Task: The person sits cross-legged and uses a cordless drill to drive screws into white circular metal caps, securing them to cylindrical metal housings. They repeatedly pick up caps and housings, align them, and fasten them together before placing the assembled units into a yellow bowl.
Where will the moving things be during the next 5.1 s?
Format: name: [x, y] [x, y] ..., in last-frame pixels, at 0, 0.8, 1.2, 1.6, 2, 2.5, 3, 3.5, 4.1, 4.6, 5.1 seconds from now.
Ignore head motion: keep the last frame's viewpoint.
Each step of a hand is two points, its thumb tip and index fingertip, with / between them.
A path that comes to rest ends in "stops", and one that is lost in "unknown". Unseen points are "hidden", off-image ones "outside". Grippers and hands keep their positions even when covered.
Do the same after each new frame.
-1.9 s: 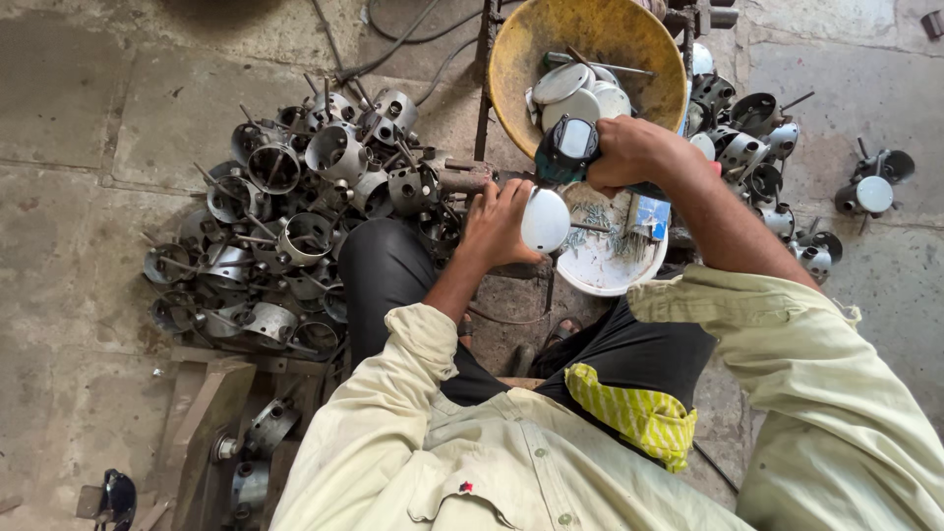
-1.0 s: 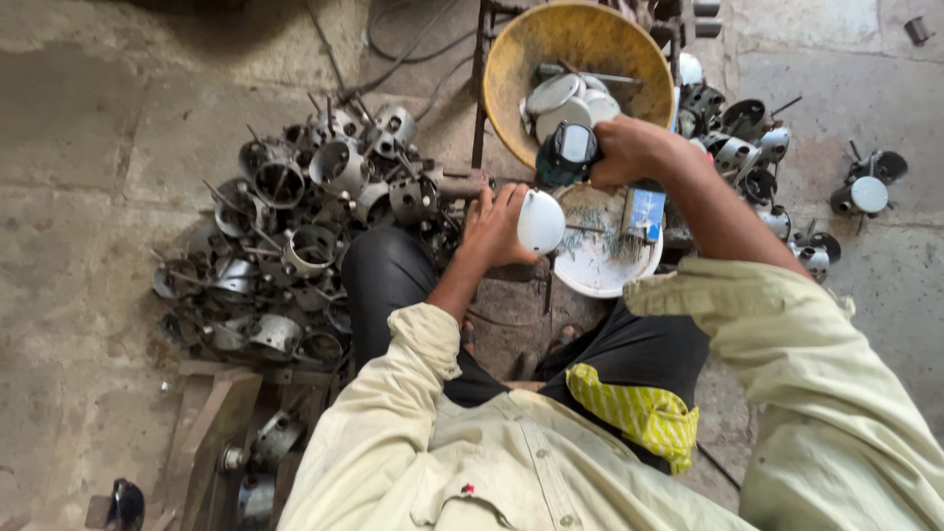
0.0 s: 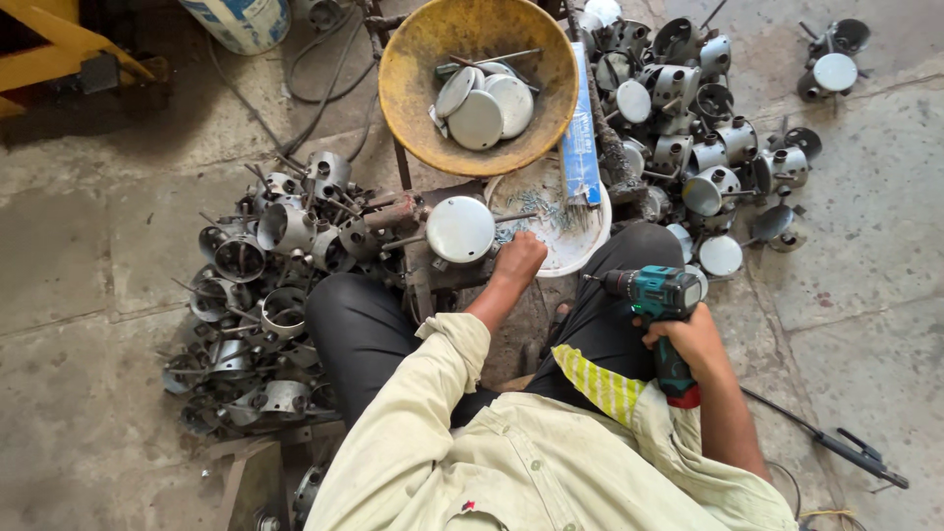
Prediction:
teal cordless drill: [661, 295] [593, 333] [575, 348] [593, 313] [576, 324] [532, 329] [524, 323] [525, 320] [534, 323] [542, 323] [543, 323]
metal housing with white round cap: [460, 229] [460, 229] [460, 229] [446, 224] [452, 227] [459, 241] [455, 237] [457, 239] [448, 238] [440, 175] [464, 149]
small metal screw: hidden [497, 266] [481, 270] [510, 241] [495, 264] [461, 276] [460, 273] [460, 271] [465, 266] [476, 269] [477, 268]
left hand: [533, 247]/[533, 248] [481, 262]/[484, 252] [469, 266]/[480, 261] [445, 246]/[401, 183] [450, 271]/[419, 199] [452, 283]/[425, 212] [451, 282]/[421, 211] [449, 280]/[424, 226] [449, 271]/[414, 225] [445, 221]/[394, 166] [465, 210]/[400, 160]
right hand: [654, 335]/[644, 311] [559, 379]/[544, 324] [532, 369]/[532, 326] [561, 341]/[562, 313] [551, 354]/[561, 334] [522, 355]/[534, 346] [519, 346]/[526, 336] [520, 343]/[527, 333] [524, 345]/[536, 337] [531, 349]/[543, 339] [535, 344]/[545, 339]

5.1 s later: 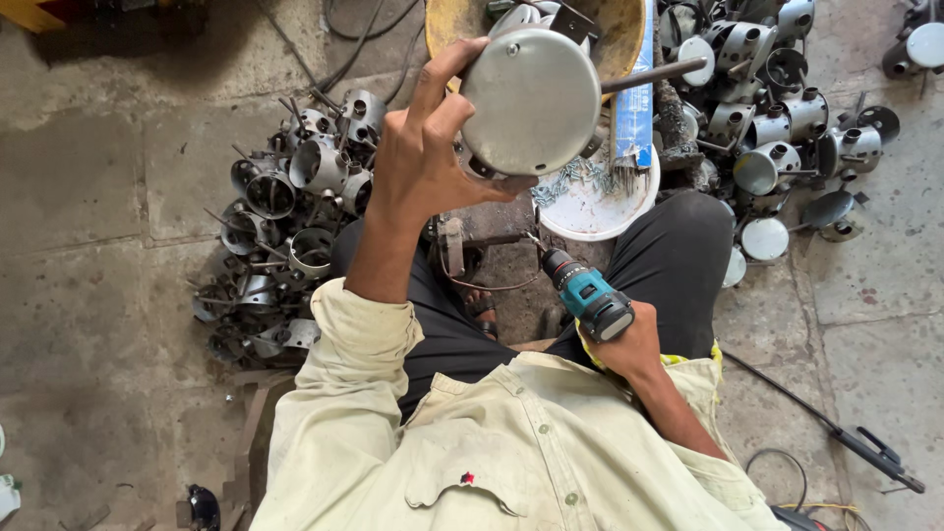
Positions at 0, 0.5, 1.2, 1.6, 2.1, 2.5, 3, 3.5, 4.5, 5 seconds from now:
teal cordless drill: [593, 301] [599, 299] [590, 300] [603, 264] [625, 263] [617, 286] [656, 300] [666, 299] [625, 278] [626, 282]
metal housing with white round cap: [531, 103] [499, 155] [483, 177] [481, 175] [483, 169] [488, 179] [488, 184] [492, 180] [483, 189] [483, 189]
small metal screw: [528, 236] [529, 230] [525, 239] [518, 208] [545, 206] [541, 229] [572, 232] [587, 229] [531, 218] [538, 226]
left hand: [535, 172]/[473, 108] [502, 199]/[468, 128] [485, 220]/[453, 128] [490, 218]/[454, 148] [495, 211]/[455, 139] [487, 225]/[464, 143] [484, 225]/[465, 148] [509, 208]/[471, 148] [586, 278]/[585, 255] [524, 212]/[555, 213]
right hand: [582, 322]/[594, 317] [582, 327]/[596, 315] [578, 327]/[589, 313] [579, 299]/[584, 270] [600, 293]/[602, 263] [590, 318]/[592, 292] [627, 326]/[636, 292] [634, 328]/[642, 296] [583, 296]/[591, 283] [586, 307]/[589, 292]

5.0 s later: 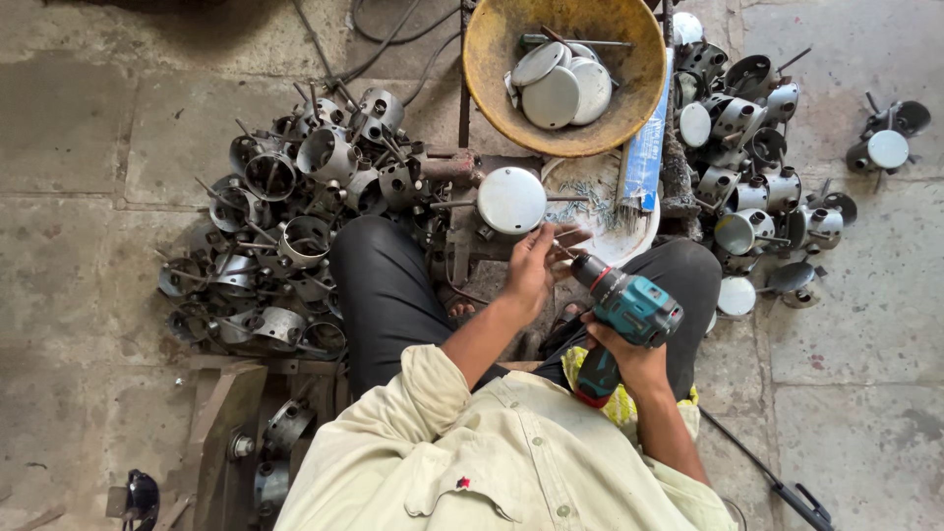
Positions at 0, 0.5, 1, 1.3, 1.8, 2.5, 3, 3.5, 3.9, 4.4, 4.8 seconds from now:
teal cordless drill: [633, 307] [599, 206] [582, 175] [582, 169] [582, 158] [535, 117] [529, 121] [575, 111] [665, 258] [621, 317] [621, 319]
left hand: [546, 228]/[572, 234] [474, 173]/[485, 167] [534, 205]/[505, 165] [533, 205]/[507, 162] [538, 201]/[508, 160] [537, 215]/[502, 162] [535, 218]/[501, 165] [535, 220]/[497, 164] [449, 162]/[462, 151] [439, 199]/[452, 208] [494, 182]/[479, 173]
right hand: [592, 326]/[596, 312] [574, 240]/[583, 219] [561, 213]/[567, 200] [565, 207]/[570, 193] [568, 199]/[574, 172] [566, 157]/[573, 131] [563, 152]/[572, 128] [593, 159]/[591, 126] [625, 279]/[638, 251] [594, 337]/[588, 306] [582, 341]/[589, 301]

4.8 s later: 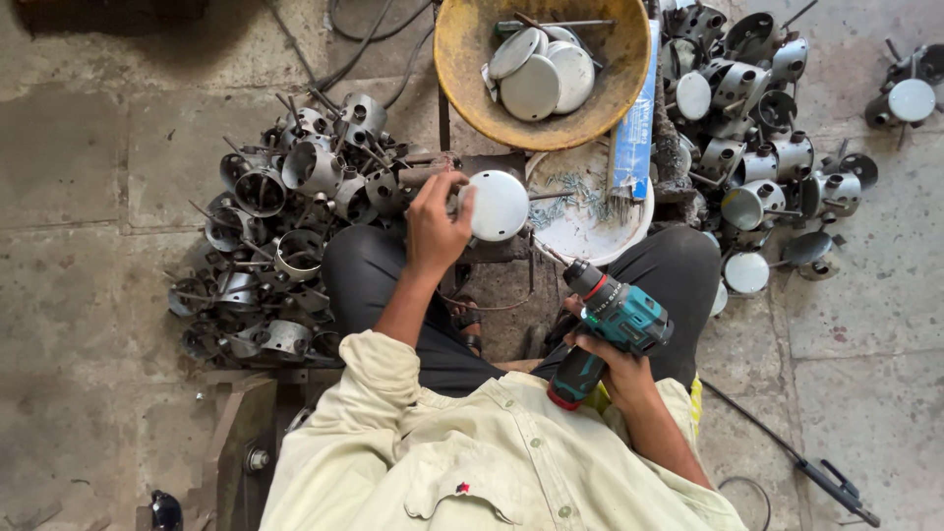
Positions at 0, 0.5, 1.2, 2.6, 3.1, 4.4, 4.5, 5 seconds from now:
teal cordless drill: [621, 317] [623, 324] [588, 328] [657, 318] [639, 325] [582, 330] [582, 325] [583, 288]
left hand: [478, 184]/[465, 173] [500, 244]/[469, 173] [488, 216]/[462, 199] [516, 247]/[482, 154] [504, 241]/[470, 162] [495, 260]/[496, 179] [496, 258]/[495, 180] [497, 257]/[487, 178]
right hand: [581, 343]/[587, 299] [580, 343]/[588, 320] [562, 347]/[576, 341] [616, 326]/[633, 311] [604, 332]/[615, 316] [565, 351]/[579, 348] [570, 350]/[584, 345] [589, 316]/[594, 296]

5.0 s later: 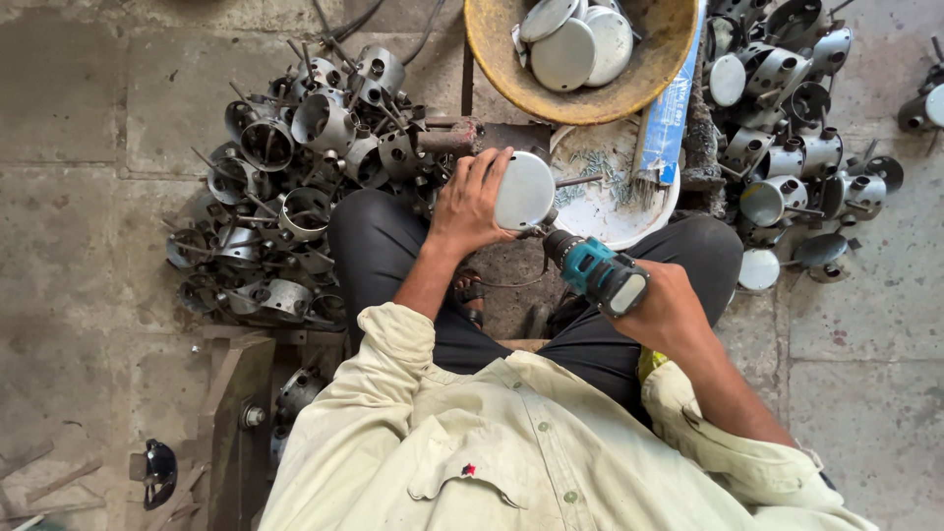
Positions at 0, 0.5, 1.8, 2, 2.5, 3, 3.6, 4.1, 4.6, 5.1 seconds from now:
teal cordless drill: [599, 273] [584, 246] [537, 172] [533, 174] [538, 167] [539, 167] [617, 162] [769, 268] [767, 257] [761, 257]
left hand: [508, 232]/[506, 148] [506, 234]/[501, 147] [510, 230]/[494, 142] [510, 229]/[496, 142] [511, 230]/[493, 139] [509, 226]/[498, 141] [509, 227]/[497, 140] [546, 236]/[528, 156] [620, 213]/[619, 217] [628, 233]/[639, 224]
right hand: [604, 302]/[610, 282] [595, 278]/[602, 253] [577, 203]/[592, 172] [578, 196]/[591, 176] [574, 200]/[586, 166] [580, 195]/[587, 166] [628, 214]/[629, 171] [719, 274]/[738, 260] [723, 265]/[734, 256] [718, 267]/[729, 256]

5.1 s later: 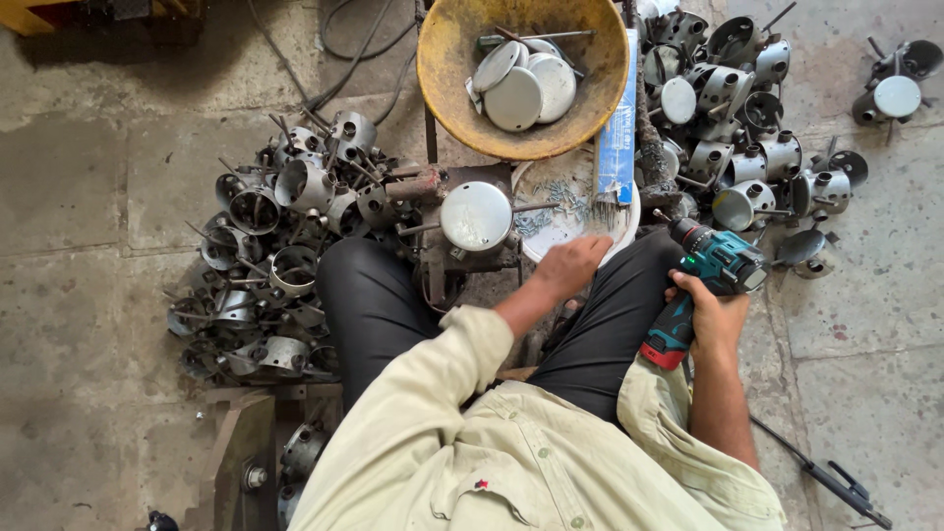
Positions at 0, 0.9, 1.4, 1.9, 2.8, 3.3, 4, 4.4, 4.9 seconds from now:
teal cordless drill: [718, 263] [638, 389] [612, 359] [618, 377] [623, 359] [610, 353] [601, 330] [574, 284] [565, 257]
metal housing with white round cap: [475, 215] [475, 215] [475, 215] [475, 215] [495, 240] stops
small metal screw: hidden [484, 268] [511, 291] [536, 298] [557, 270] [541, 269] [532, 245] [505, 228] [496, 219]
left hand: [596, 253]/[605, 244] [479, 262]/[485, 261] [500, 277]/[509, 276] [533, 290]/[544, 289] [488, 280]/[478, 206] [494, 280]/[475, 210] [496, 280]/[483, 212] stops
right hand: [679, 276]/[690, 265] [608, 418]/[619, 394] [567, 380]/[573, 353] [565, 391]/[575, 356] [580, 368]/[588, 355] [569, 365]/[577, 350] [562, 345]/[570, 331] [563, 317]/[573, 298] [562, 297]/[573, 266]

